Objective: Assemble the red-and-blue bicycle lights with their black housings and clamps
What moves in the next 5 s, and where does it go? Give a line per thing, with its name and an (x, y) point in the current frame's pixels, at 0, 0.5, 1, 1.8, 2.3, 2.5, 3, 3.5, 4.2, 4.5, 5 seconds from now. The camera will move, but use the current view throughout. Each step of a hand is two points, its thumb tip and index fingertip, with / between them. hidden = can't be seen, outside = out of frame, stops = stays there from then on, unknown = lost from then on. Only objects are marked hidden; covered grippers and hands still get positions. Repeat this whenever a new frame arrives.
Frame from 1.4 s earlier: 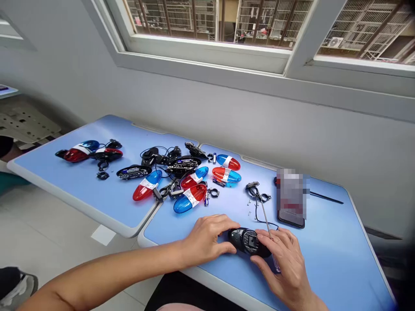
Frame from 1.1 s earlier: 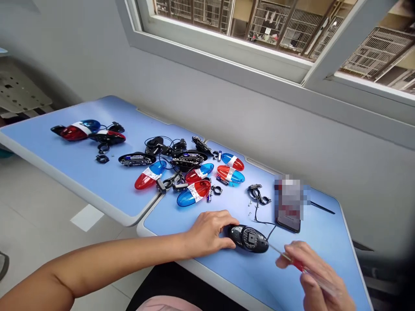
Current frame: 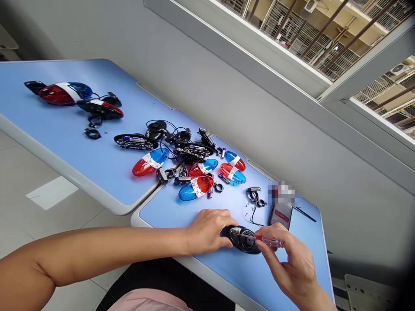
screwdriver with red and clear handle: (259, 238) (253, 243) (253, 246) (252, 252) (253, 247) (252, 250) (253, 248) (260, 241) (259, 240) (253, 247) (253, 247)
right hand: (262, 241)/(263, 240) (262, 246)/(252, 244) (274, 260)/(259, 262) (262, 262)/(262, 266) (269, 258)/(265, 264) (261, 254)/(266, 263) (269, 260)/(265, 268) (268, 236)/(271, 247) (262, 236)/(268, 247) (275, 258)/(266, 267) (269, 256)/(263, 265)

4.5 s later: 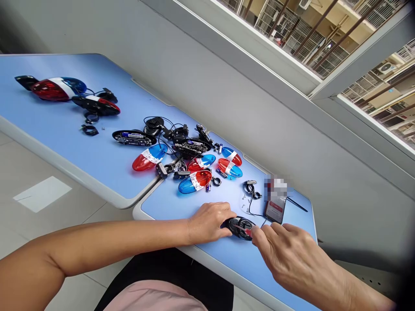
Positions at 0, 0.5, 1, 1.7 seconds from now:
screwdriver with red and clear handle: (250, 232) (250, 232) (255, 228) (272, 222)
left hand: (231, 232)/(235, 223) (232, 232)/(236, 220) (232, 232)/(235, 221) (235, 230)/(245, 214)
right hand: (270, 240)/(262, 248) (265, 238)/(259, 246) (269, 229)/(261, 233) (280, 214)/(285, 235)

